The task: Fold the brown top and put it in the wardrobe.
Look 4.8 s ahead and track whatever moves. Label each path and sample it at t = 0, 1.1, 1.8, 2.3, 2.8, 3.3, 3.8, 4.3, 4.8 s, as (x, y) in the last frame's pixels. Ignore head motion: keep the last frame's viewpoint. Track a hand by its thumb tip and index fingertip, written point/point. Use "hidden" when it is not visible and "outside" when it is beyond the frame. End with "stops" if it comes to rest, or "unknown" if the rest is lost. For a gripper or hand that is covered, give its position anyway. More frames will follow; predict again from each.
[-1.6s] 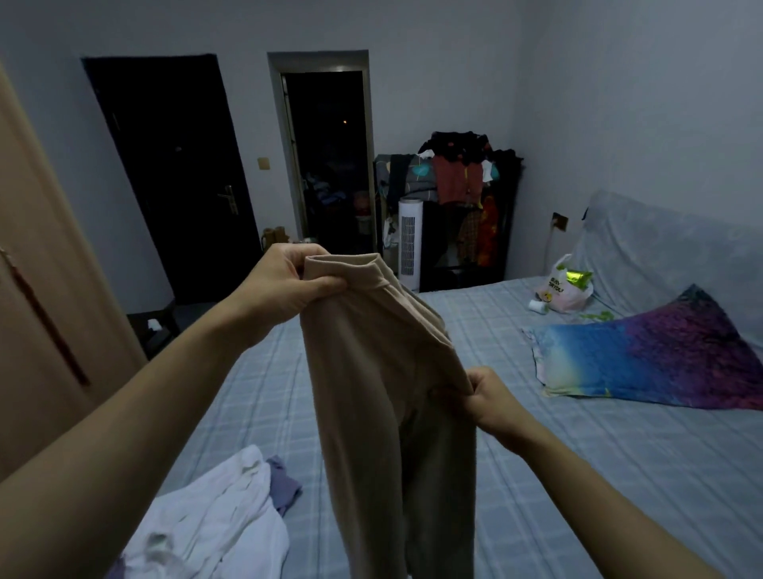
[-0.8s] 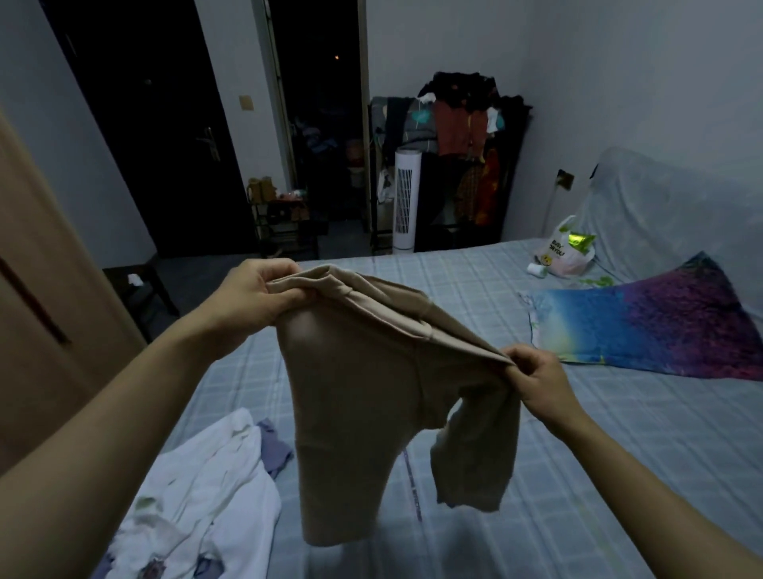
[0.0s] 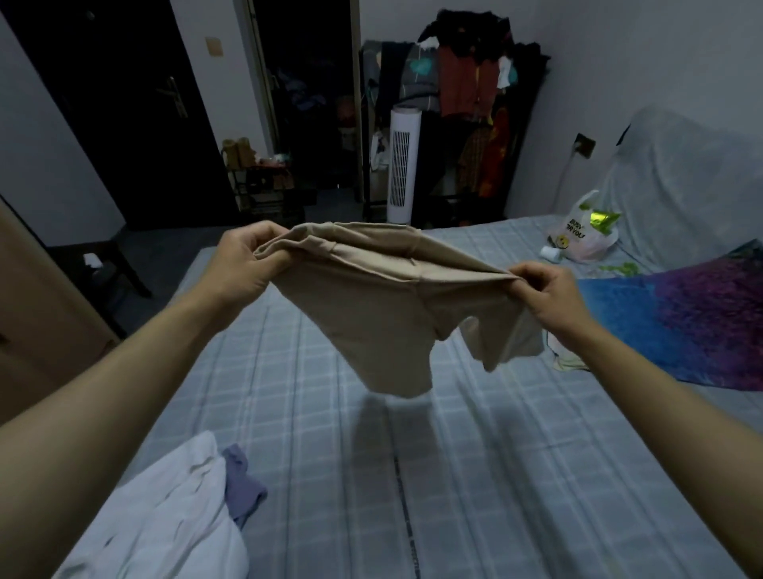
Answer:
brown top: (393, 310) outside outside outside outside outside outside outside outside
left hand: (301, 251)/(303, 249) outside outside outside (494, 542)/(481, 542) (448, 498)/(457, 500) (379, 451)/(378, 449) outside outside
right hand: (507, 282)/(502, 280) outside outside (457, 566)/(466, 536) (486, 544)/(481, 552) (457, 532)/(473, 497) (411, 511)/(417, 507) outside/(427, 556) outside

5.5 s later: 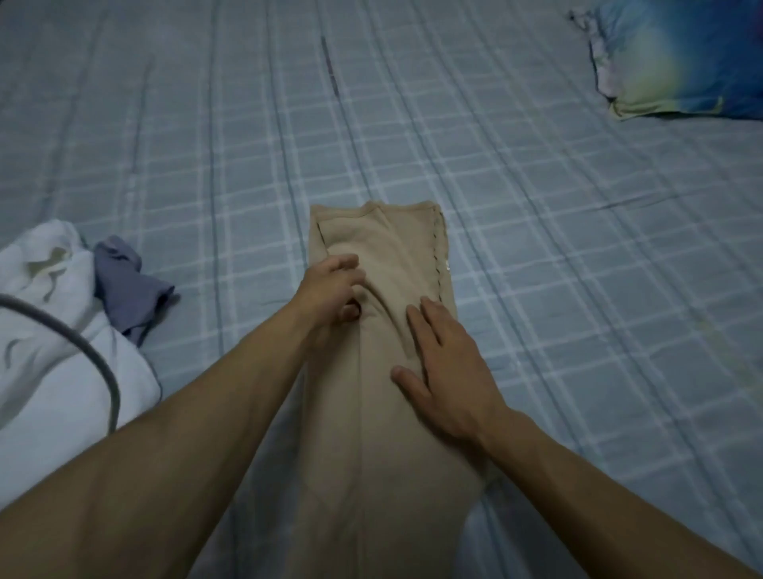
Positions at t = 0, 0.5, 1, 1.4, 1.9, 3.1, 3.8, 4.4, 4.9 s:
brown top: (381, 394) (375, 379) (378, 415) (376, 446) (369, 494) (362, 436) (363, 379) (366, 383) (361, 428)
left hand: (365, 272)/(364, 260) (351, 283)/(344, 265) (306, 498)/(314, 457) outside outside (288, 320)/(294, 331) (355, 356)/(346, 315) (323, 499)/(334, 438) (313, 544)/(309, 514)
right hand: (395, 364)/(414, 303) (389, 372)/(408, 314) (379, 438)/(383, 370) outside outside (415, 343)/(415, 375) (362, 376)/(370, 323) (412, 513)/(404, 426) (434, 521)/(409, 481)

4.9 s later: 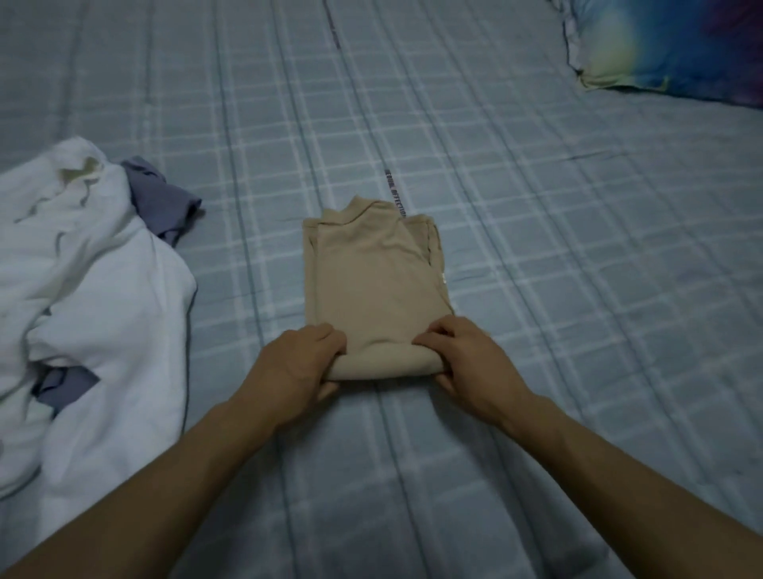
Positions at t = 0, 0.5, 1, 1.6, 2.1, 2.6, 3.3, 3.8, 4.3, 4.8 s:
brown top: (376, 304) (376, 345) (382, 295) (380, 292) (384, 296) hidden hidden hidden hidden hidden
left hand: (338, 389)/(337, 362) (334, 376)/(334, 365) (371, 313)/(360, 278) (371, 330)/(370, 298) (353, 340)/(364, 309) outside unknown
right hand: (432, 375)/(412, 347) (461, 370)/(448, 335) (389, 307)/(396, 270) (401, 324)/(390, 295) (417, 349)/(406, 297) (367, 271)/(319, 77) unknown

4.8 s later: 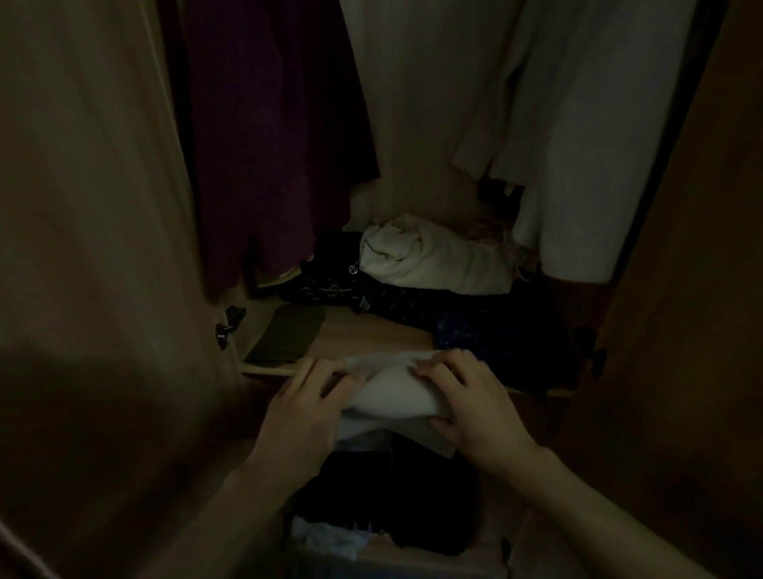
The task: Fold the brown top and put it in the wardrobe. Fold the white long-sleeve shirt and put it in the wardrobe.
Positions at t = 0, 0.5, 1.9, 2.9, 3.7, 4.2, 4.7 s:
brown top: (391, 396) (372, 329) (378, 308) (378, 317) hidden hidden hidden
left hand: (358, 391)/(359, 382) (344, 329)/(360, 316) (371, 340)/(376, 333) (479, 393)/(485, 382) outside unknown
right hand: (427, 429)/(416, 371) (407, 353)/(397, 316) (391, 343)/(394, 322) (505, 411)/(525, 382) outside unknown

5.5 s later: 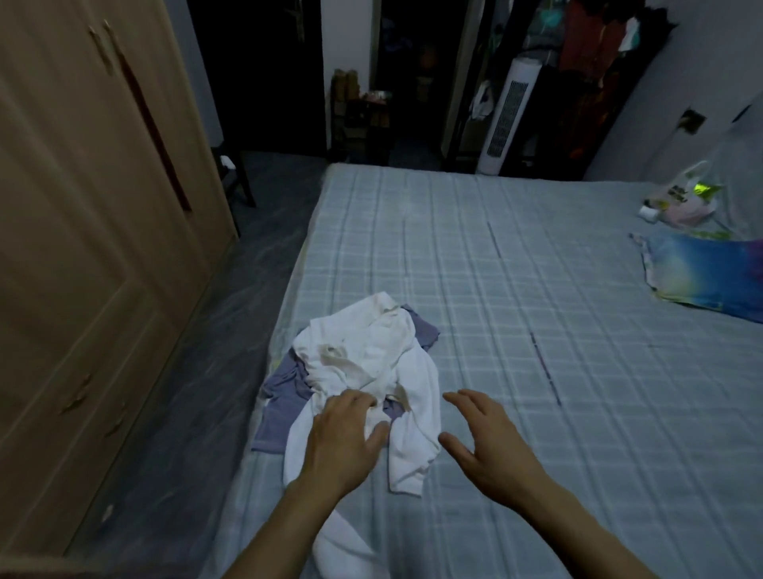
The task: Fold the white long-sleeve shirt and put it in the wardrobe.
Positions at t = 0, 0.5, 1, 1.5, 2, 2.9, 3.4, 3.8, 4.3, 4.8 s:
white long-sleeve shirt: (364, 358) (364, 358) (364, 358) (349, 345) (357, 340) (544, 365) (512, 395) (518, 424) (741, 516) outside
left hand: (386, 421)/(376, 410) (340, 359)/(336, 353) (327, 378)/(335, 363) (325, 301)/(327, 302) (348, 252)/(349, 256) (598, 236)/(606, 234) (632, 235)/(649, 230) (509, 309)/(524, 302) outside outside
right hand: (440, 432)/(446, 391) (384, 360)/(388, 343) (366, 379)/(365, 362) (354, 349)/(357, 331) (359, 295)/(365, 293) (611, 282)/(627, 279) (606, 440)/(598, 435) outside outside outside

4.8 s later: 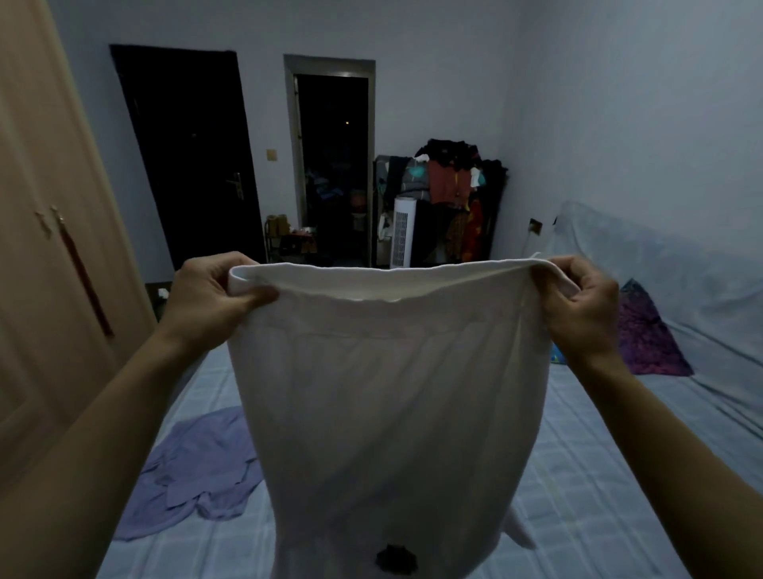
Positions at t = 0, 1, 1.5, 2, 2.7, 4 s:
white long-sleeve shirt: (387, 424) (358, 432) (358, 432) (358, 428) (368, 421) (279, 383)
left hand: (279, 289)/(272, 279) (318, 384)/(316, 380) (358, 487)/(358, 483) (347, 458)/(344, 457) (321, 362)/(327, 365) (190, 267)/(187, 277)
right hand: (535, 262)/(535, 270) (405, 377)/(409, 373) (380, 500)/(389, 485) (396, 483)/(396, 484) (423, 352)/(423, 357) (338, 286)/(346, 277)

